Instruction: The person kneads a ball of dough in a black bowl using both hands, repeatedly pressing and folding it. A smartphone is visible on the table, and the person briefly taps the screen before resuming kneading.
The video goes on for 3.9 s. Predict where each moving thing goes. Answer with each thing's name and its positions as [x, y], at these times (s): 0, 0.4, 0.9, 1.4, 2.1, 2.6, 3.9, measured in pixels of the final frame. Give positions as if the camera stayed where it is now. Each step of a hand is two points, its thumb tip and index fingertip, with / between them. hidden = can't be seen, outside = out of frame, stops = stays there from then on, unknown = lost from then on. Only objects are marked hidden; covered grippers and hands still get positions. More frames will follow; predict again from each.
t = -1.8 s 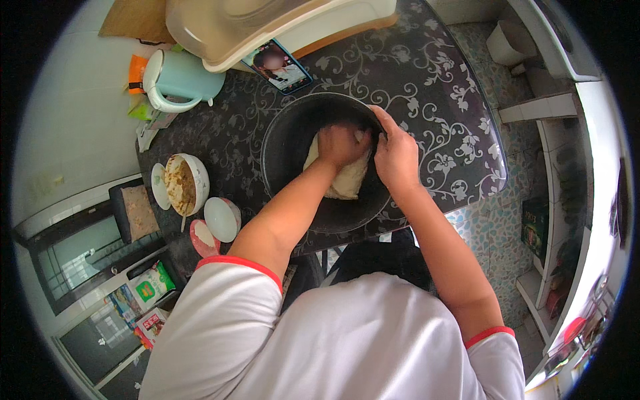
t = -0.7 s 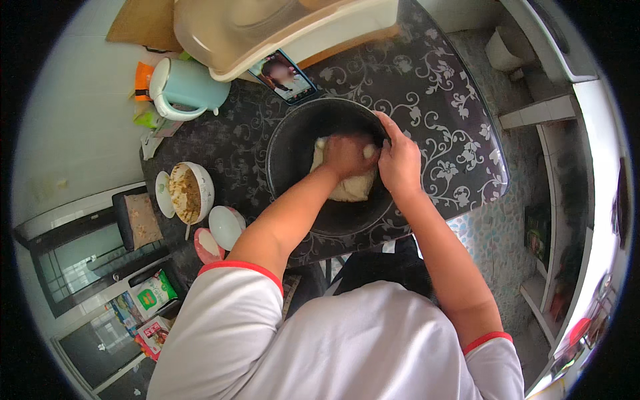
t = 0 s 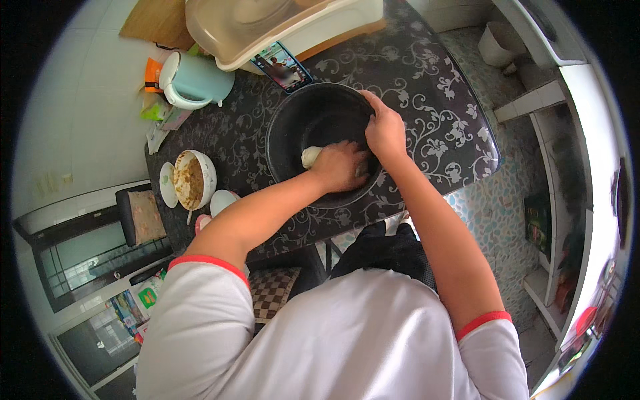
ball of dough: [332, 162] [342, 160] [344, 155] [337, 163] [341, 157] [340, 150] [344, 150]
left hand: [367, 168]/[365, 152] [369, 144]/[366, 136] [364, 134]/[362, 119] [371, 171]/[366, 150] [371, 163]/[362, 138] [363, 134]/[355, 121] [368, 127]/[360, 115]

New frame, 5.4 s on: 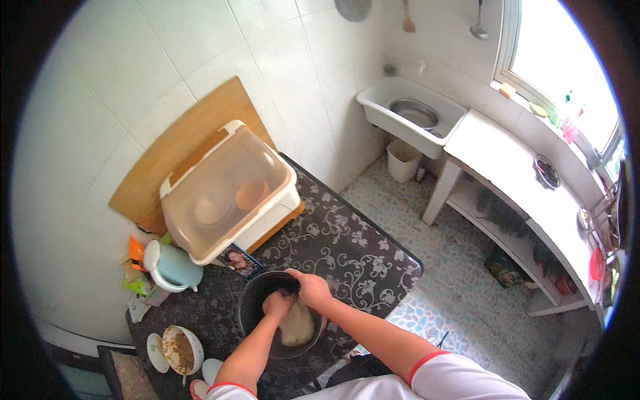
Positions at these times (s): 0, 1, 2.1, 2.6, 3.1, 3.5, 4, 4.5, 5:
left hand: [294, 293]/[285, 295] [304, 286]/[297, 282] [303, 284]/[295, 281] [302, 302]/[291, 299] [306, 297]/[301, 289] [298, 280]/[292, 278] [313, 310]/[305, 304] [296, 282]/[292, 282] [314, 315]/[305, 309]

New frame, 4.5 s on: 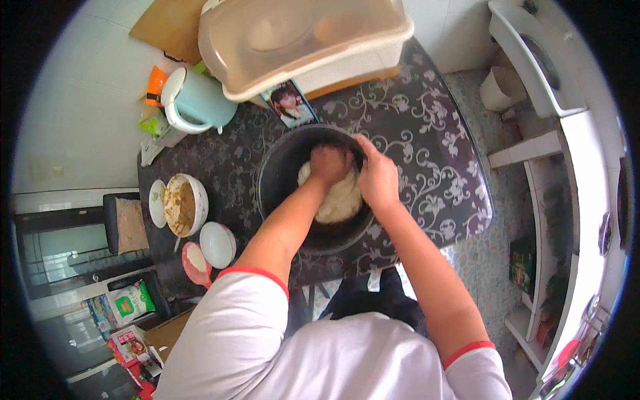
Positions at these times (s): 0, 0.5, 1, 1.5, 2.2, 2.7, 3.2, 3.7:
ball of dough: [333, 192] [328, 216] [336, 202] [333, 202] [340, 201] [338, 213] [341, 213] [336, 187]
black mixing bowl: [318, 188] [315, 197] [317, 200] [315, 199] [316, 207] [315, 200] [319, 216] [319, 196]
left hand: [350, 154]/[345, 152] [358, 208]/[349, 195] [358, 170]/[352, 166] [333, 173]/[324, 172] [328, 158]/[326, 165] [355, 196]/[346, 179] [351, 177]/[345, 174] [329, 155]/[324, 161]
right hand: [366, 164]/[357, 136] [361, 165]/[350, 140] [365, 172]/[354, 144] [358, 168]/[350, 142] [362, 177]/[350, 151] [359, 167]/[347, 143] [353, 172]/[333, 149] [367, 177]/[356, 141]

